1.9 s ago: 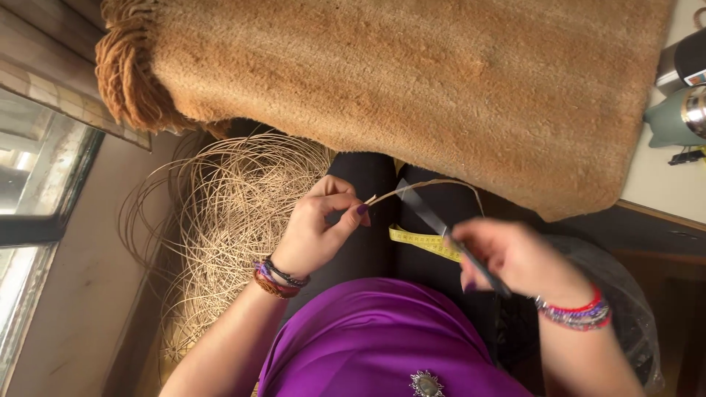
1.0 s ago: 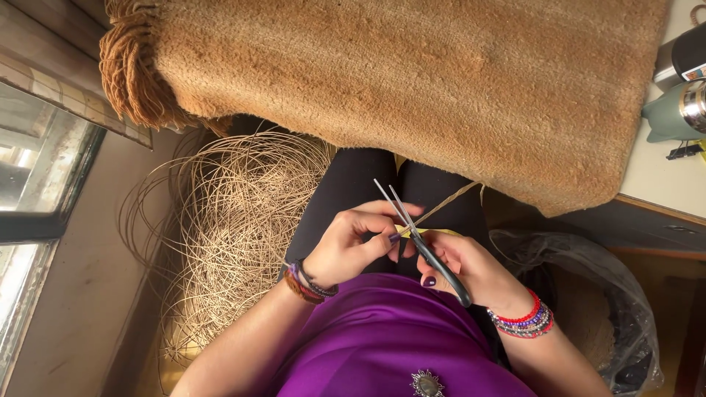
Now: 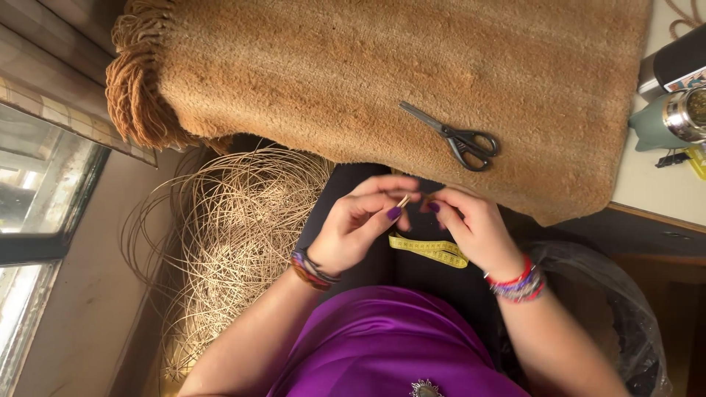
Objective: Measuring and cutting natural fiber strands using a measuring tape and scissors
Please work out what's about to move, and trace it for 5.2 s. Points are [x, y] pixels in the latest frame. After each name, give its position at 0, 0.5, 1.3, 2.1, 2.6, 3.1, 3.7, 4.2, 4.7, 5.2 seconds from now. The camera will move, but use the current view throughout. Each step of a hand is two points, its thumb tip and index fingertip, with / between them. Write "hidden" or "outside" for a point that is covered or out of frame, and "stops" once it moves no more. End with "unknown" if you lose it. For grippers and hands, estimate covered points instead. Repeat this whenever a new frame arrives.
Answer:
bunch of natural fiber strands: [400, 205] [419, 192] [426, 201] [448, 244] [442, 220] [459, 239] [456, 238] [467, 243] [442, 237] [444, 216]
left hand: [400, 215]/[409, 230] [415, 189]/[432, 187] [427, 188]/[441, 193] [451, 253]/[453, 221] [343, 205]/[347, 196] [395, 241]/[406, 237] [412, 246]/[421, 243] [476, 262]/[455, 252] [430, 263]/[426, 210] [349, 216]/[354, 214]
right hand: [433, 203]/[423, 203] [424, 210]/[408, 210] [431, 212]/[416, 216] [461, 250]/[444, 244] [546, 254]/[551, 269] [536, 261]/[541, 274] [502, 252]/[498, 255] [474, 254]/[490, 262] [496, 255]/[491, 254] [542, 246]/[543, 257]

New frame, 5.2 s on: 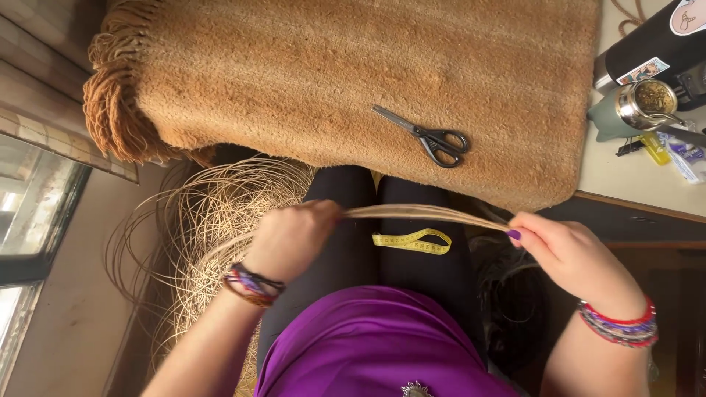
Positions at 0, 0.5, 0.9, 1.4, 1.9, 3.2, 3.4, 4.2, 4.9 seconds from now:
black-handled scissors: [425, 135] [425, 135] [425, 135] [425, 135] [425, 135] [425, 135] [425, 135] [443, 161] [429, 236]
bunch of natural fiber strands: [421, 211] [418, 213] [421, 227] [421, 236] [420, 239] [405, 235] [415, 218] [356, 190] [400, 234]
left hand: [331, 216]/[336, 214] [328, 213]/[319, 212] [379, 235]/[395, 230] [402, 242]/[403, 243] [418, 250]/[409, 235] [388, 251]/[387, 217] [405, 230]/[404, 223] [349, 201]/[352, 213] [392, 238]/[383, 259]
right hand: [516, 234]/[518, 244] [516, 236]/[516, 243] [464, 237]/[462, 240] [435, 243]/[439, 244] [435, 243]/[419, 234] [435, 239]/[429, 239] [430, 207]/[418, 201] [453, 194]/[458, 163] [428, 269]/[419, 257]

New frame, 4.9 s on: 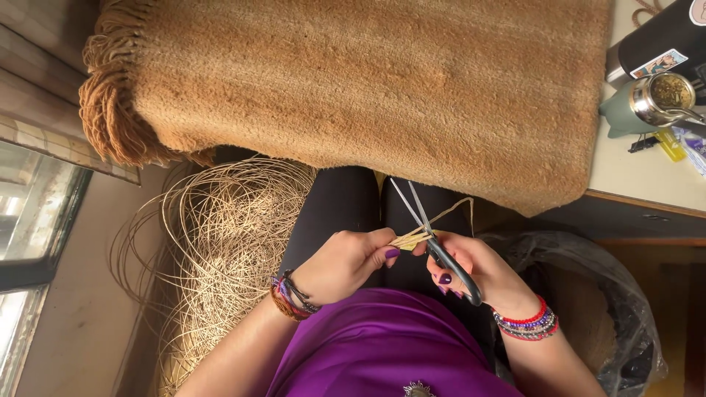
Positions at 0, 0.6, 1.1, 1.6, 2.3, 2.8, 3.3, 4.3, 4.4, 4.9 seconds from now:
black-handled scissors: [434, 243] [439, 193] [438, 137] stops
bunch of natural fiber strands: [404, 239] [390, 216] [398, 200] [393, 176] [404, 184] [433, 229] [422, 208] [432, 207] [432, 226] [445, 210]
left hand: [395, 244]/[387, 265] [384, 228]/[383, 246] [390, 214]/[394, 234] [389, 173]/[408, 173] [400, 162]/[417, 166] [417, 226]/[433, 204] [318, 211]/[331, 198] [328, 211]/[328, 201] [370, 232]/[371, 206] [331, 208]/[339, 193]
right hand: [432, 274]/[423, 261] [430, 227]/[433, 215] [426, 204]/[413, 185] [414, 207]/[402, 210] [418, 212]/[418, 236] [435, 225]/[442, 242] [515, 236]/[510, 243] [546, 240]/[563, 258] [516, 251]/[526, 259] [559, 235]/[586, 254]

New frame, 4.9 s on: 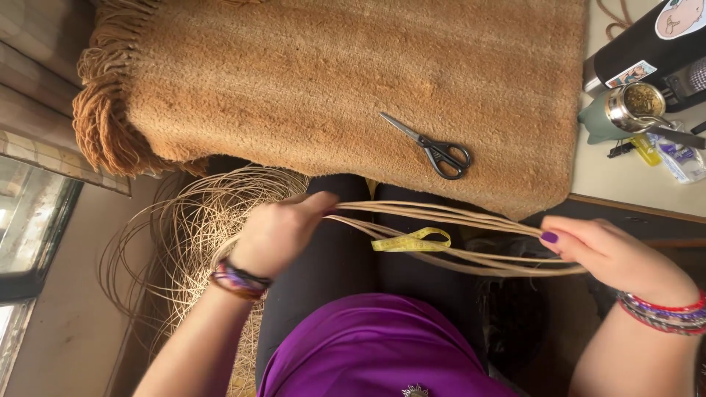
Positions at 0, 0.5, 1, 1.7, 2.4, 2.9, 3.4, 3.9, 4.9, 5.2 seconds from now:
bunch of natural fiber strands: [436, 213] [443, 241] [440, 242] [431, 238] [424, 249] [413, 235] [403, 226] [421, 229] [412, 248] [400, 224]
left hand: [325, 213]/[332, 198] [409, 247]/[415, 241] [442, 255]/[439, 218] [398, 254]/[382, 228] [424, 268]/[418, 241] [368, 235]/[366, 217] [330, 227]/[323, 226] [363, 232]/[374, 224] [401, 263]/[399, 239] [389, 236]/[390, 230]
right hand: [545, 235]/[571, 254] [479, 248]/[493, 255] [456, 250]/[470, 254] [483, 251]/[499, 259] [443, 255]/[421, 240] [455, 247]/[462, 252] [477, 241]/[489, 252] [481, 239]/[463, 229] [434, 249]/[437, 259] [445, 175]/[443, 152]

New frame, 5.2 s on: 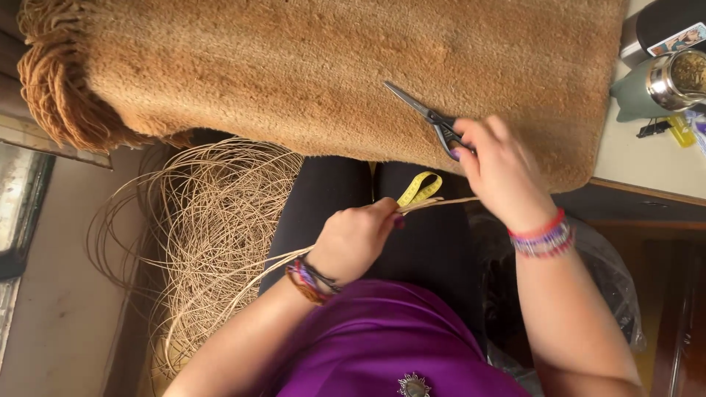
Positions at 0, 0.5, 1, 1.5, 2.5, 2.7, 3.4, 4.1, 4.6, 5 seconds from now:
black-handled scissors: [438, 120] [473, 125] [429, 235] [431, 226] [461, 146] [459, 122] stops
bunch of natural fiber strands: [406, 208] [367, 192] [387, 205] [393, 212] [387, 201] [389, 201] [400, 179] [429, 199] [440, 212] [409, 184]
left hand: [393, 221]/[394, 215] [361, 202]/[363, 210] [377, 215]/[379, 231] [382, 221]/[383, 243] [381, 215]/[378, 241] [381, 211]/[379, 240] [398, 179]/[421, 175] [422, 209]/[430, 231] [430, 223]/[439, 248] [410, 191]/[426, 216]
right hand: [457, 154]/[457, 128] [474, 173]/[482, 135] [423, 266]/[411, 249] [423, 256]/[419, 241] [462, 186]/[473, 145] [476, 143]/[472, 128] [410, 209]/[415, 245] [453, 214]/[467, 143] [450, 203]/[440, 174] [436, 207]/[416, 174]

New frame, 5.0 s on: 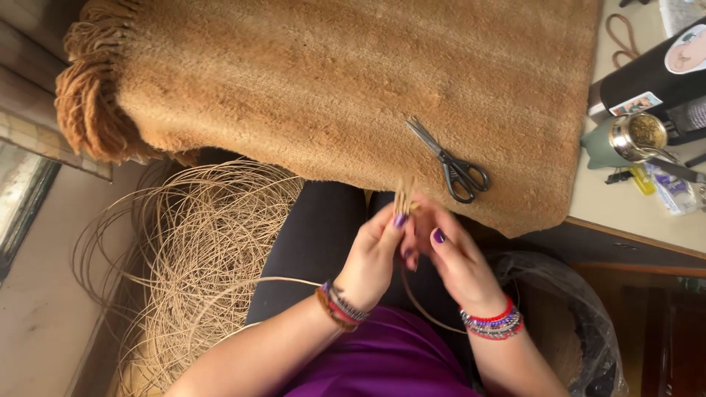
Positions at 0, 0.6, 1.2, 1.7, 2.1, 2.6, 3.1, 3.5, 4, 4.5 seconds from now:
bunch of natural fiber strands: [402, 208] [403, 225] [432, 229] [438, 258] [444, 246] [453, 277] [433, 239] [455, 271] [428, 240] [445, 244]
left hand: [403, 215]/[416, 239] [367, 202]/[351, 227] [347, 222]/[358, 209] [408, 285]/[408, 217] [347, 237]/[356, 230] [456, 307]/[465, 249] [308, 228]/[303, 218] [458, 285]/[448, 250] [309, 230]/[313, 222] [367, 241]/[368, 238]
right hand: [426, 230]/[408, 200] [446, 253]/[454, 277] [507, 263]/[498, 246] [487, 280]/[500, 286] [534, 281]/[527, 281] [465, 285]/[471, 288] [570, 284]/[555, 262] [472, 278]/[486, 286] [546, 279]/[563, 295] [521, 270]/[542, 282]

